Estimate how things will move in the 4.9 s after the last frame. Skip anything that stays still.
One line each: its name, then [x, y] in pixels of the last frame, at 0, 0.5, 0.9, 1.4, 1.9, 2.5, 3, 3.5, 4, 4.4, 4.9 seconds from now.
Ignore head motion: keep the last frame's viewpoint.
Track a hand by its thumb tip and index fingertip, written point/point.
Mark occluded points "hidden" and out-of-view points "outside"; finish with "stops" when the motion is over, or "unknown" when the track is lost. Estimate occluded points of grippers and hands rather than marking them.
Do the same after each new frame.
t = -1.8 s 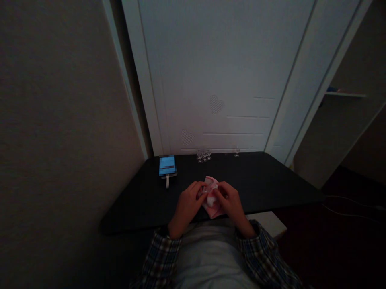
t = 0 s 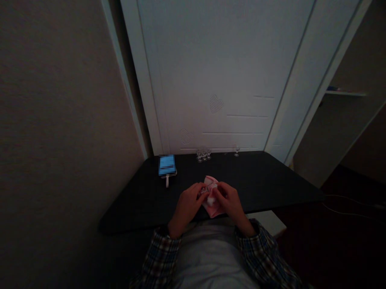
right hand: [215, 190]/[212, 191] [214, 190]/[213, 192] [215, 190]/[212, 190] [214, 190]/[213, 192] [214, 190]/[212, 191] [215, 190]/[212, 191] [214, 190]/[212, 191] [214, 190]/[212, 191] [214, 190]/[211, 190] [214, 189]/[211, 190] [218, 187]/[217, 182]

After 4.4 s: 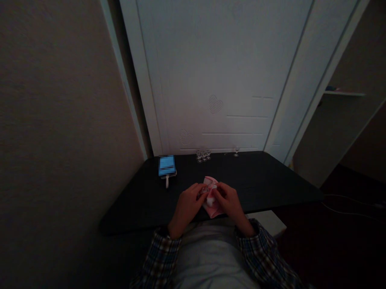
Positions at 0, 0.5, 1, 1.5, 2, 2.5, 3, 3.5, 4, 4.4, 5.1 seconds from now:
small clear stemmed glass: [206, 189] [206, 187] [202, 183] [200, 183] [205, 187] stops
left hand: [208, 192]/[209, 188] [206, 191]/[208, 186] [202, 187]/[203, 184] [201, 187]/[201, 184] [207, 190]/[207, 188] [206, 191]/[206, 185] [206, 190]/[206, 188] [207, 192]/[207, 183] [205, 190]/[208, 187] [204, 191]/[207, 185] [208, 191]/[208, 188]
right hand: [214, 190]/[211, 191] [218, 187]/[217, 182] [208, 194]/[207, 192] [205, 193]/[206, 192] [215, 187]/[213, 185] [216, 186]/[210, 187] [211, 190]/[209, 188] stops

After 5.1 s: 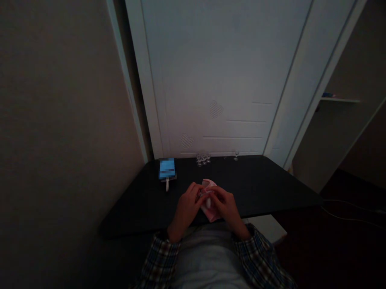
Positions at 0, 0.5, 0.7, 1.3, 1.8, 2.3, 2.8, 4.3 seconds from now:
left hand: [207, 195]/[207, 191] [205, 193]/[205, 188] [203, 192]/[205, 190] [204, 194]/[208, 189] [203, 194]/[206, 189] [200, 192]/[204, 189] [202, 191]/[202, 183] [206, 196]/[208, 191]

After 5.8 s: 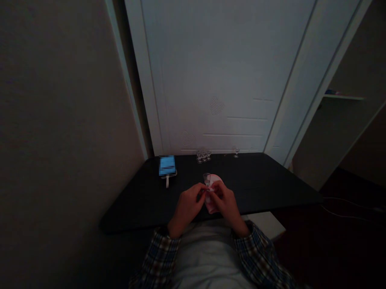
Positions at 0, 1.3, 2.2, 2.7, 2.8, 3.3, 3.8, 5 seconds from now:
left hand: [205, 194]/[209, 191] [205, 192]/[207, 191] [205, 192]/[207, 193] [206, 190]/[206, 183] [196, 181]/[193, 170] [178, 166]/[171, 153] [204, 170]/[204, 174] [208, 182]/[211, 179]
right hand: [211, 191]/[211, 190] [212, 191]/[211, 190] [212, 192]/[210, 190] [213, 190]/[211, 191] [213, 190]/[211, 191] [213, 192]/[210, 191] [215, 190]/[212, 190] [221, 186]/[219, 183]

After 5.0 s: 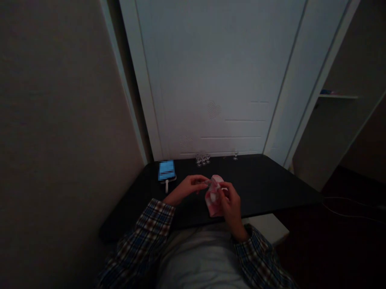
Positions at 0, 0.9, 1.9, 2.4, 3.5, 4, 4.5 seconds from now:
left hand: [208, 186]/[211, 183] [210, 194]/[212, 179] [209, 191]/[208, 186] [209, 188]/[211, 182] [210, 191]/[210, 184] [208, 187]/[207, 193] [210, 191]/[211, 187]

